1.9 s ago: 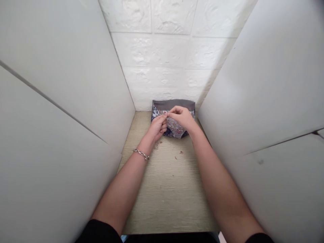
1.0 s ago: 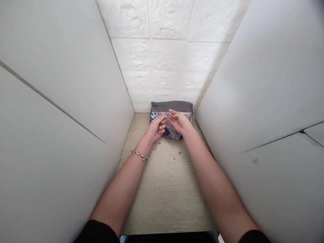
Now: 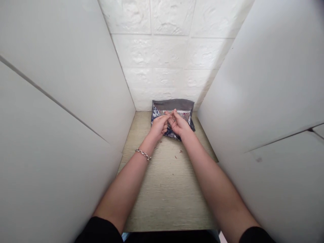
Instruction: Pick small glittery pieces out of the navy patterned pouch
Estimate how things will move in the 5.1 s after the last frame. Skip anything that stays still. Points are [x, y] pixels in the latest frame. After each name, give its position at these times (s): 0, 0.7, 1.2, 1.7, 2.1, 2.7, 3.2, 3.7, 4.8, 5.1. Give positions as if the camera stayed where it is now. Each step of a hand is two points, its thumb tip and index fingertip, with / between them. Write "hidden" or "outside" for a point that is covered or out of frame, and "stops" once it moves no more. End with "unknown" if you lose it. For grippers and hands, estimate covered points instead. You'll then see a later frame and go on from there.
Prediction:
right hand: [174, 110]/[173, 113] [172, 111]/[172, 113] [173, 110]/[172, 112] [171, 112]/[170, 113] [169, 112]/[168, 113] [174, 117]/[176, 110] [174, 111]/[173, 112] stops

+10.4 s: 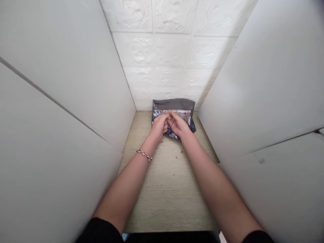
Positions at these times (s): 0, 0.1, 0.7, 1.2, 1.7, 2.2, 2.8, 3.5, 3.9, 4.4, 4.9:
right hand: [171, 112]/[171, 113] [171, 112]/[171, 113] [172, 112]/[170, 113] [171, 112]/[170, 113] [171, 112]/[170, 113] [170, 112]/[170, 114] [169, 112]/[169, 113] [169, 113]/[169, 114] [169, 113]/[168, 114] [170, 112]/[170, 115] [172, 120]/[173, 112]

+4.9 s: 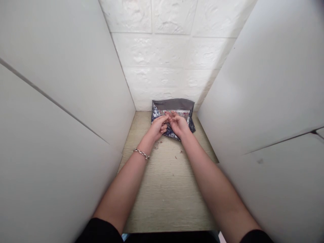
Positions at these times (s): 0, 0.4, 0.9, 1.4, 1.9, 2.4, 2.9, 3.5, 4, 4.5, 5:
right hand: [171, 120]/[173, 113] [177, 111]/[174, 110] [174, 113]/[174, 113] [173, 110]/[170, 112] stops

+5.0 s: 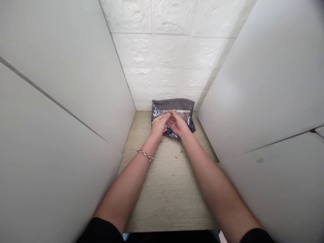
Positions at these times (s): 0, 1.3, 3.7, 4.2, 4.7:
left hand: [171, 114]/[170, 118] [166, 111]/[170, 115] [168, 116]/[176, 120] [168, 118]/[172, 126] [167, 117]/[174, 120]

